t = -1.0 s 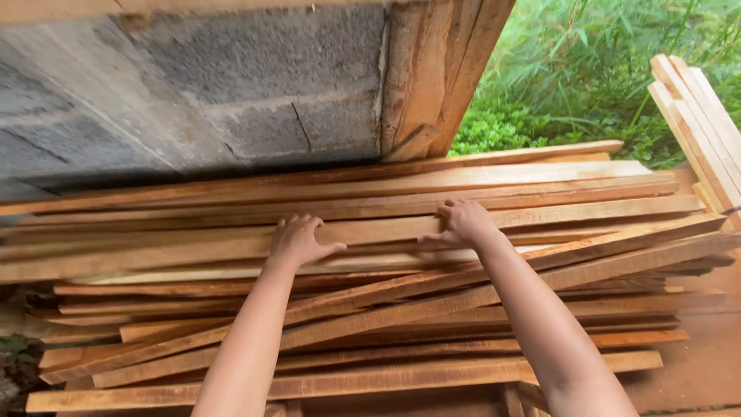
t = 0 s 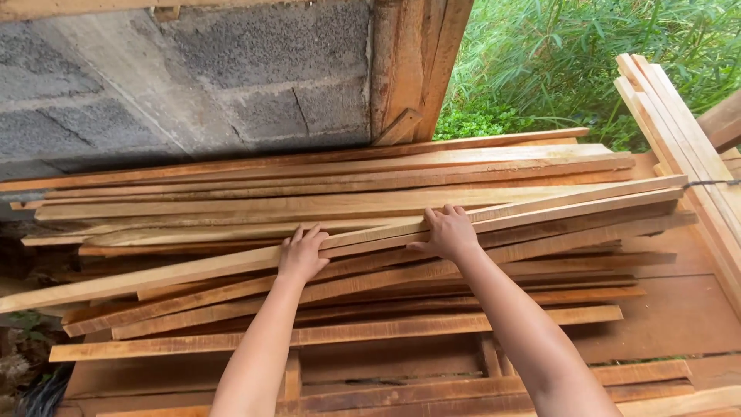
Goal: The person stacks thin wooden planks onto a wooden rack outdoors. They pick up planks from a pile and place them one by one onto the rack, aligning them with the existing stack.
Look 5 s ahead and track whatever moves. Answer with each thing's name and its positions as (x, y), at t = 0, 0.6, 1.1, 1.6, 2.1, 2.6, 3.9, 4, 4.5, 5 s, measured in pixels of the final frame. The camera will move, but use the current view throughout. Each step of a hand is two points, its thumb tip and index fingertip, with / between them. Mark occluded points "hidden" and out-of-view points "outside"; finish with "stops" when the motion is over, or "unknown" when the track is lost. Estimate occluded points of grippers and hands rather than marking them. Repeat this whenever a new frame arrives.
long pale wooden plank: (359, 236) (376, 256) (386, 386) (374, 397) (384, 397) stops
long tan wooden plank: (366, 247) (374, 260) (367, 254) stops
left hand: (325, 263)/(326, 238) (348, 267)/(323, 257) (371, 407)/(343, 390) (370, 412)/(362, 390) (373, 414)/(365, 392) outside/(364, 394) outside/(364, 398) outside/(365, 398) outside/(365, 401) outside/(369, 389)
right hand: (412, 247)/(432, 223) (432, 267)/(451, 242) (422, 409)/(448, 394) (424, 410)/(434, 387) (430, 411)/(438, 390) (426, 411)/(438, 391) (425, 416)/(436, 395) outside/(435, 394) (426, 416)/(435, 395) (425, 413)/(428, 393)

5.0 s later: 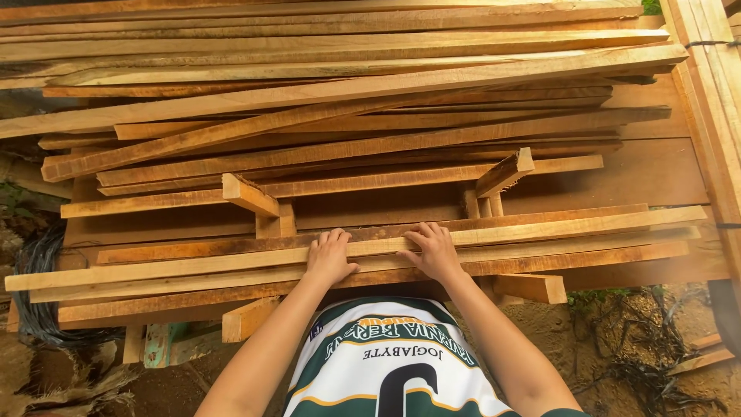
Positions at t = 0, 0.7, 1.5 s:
left hand: (355, 267)/(348, 238) (359, 274)/(345, 246) (360, 294)/(347, 246)
right hand: (400, 254)/(404, 237) (403, 256)/(405, 242) (378, 236)/(405, 235)

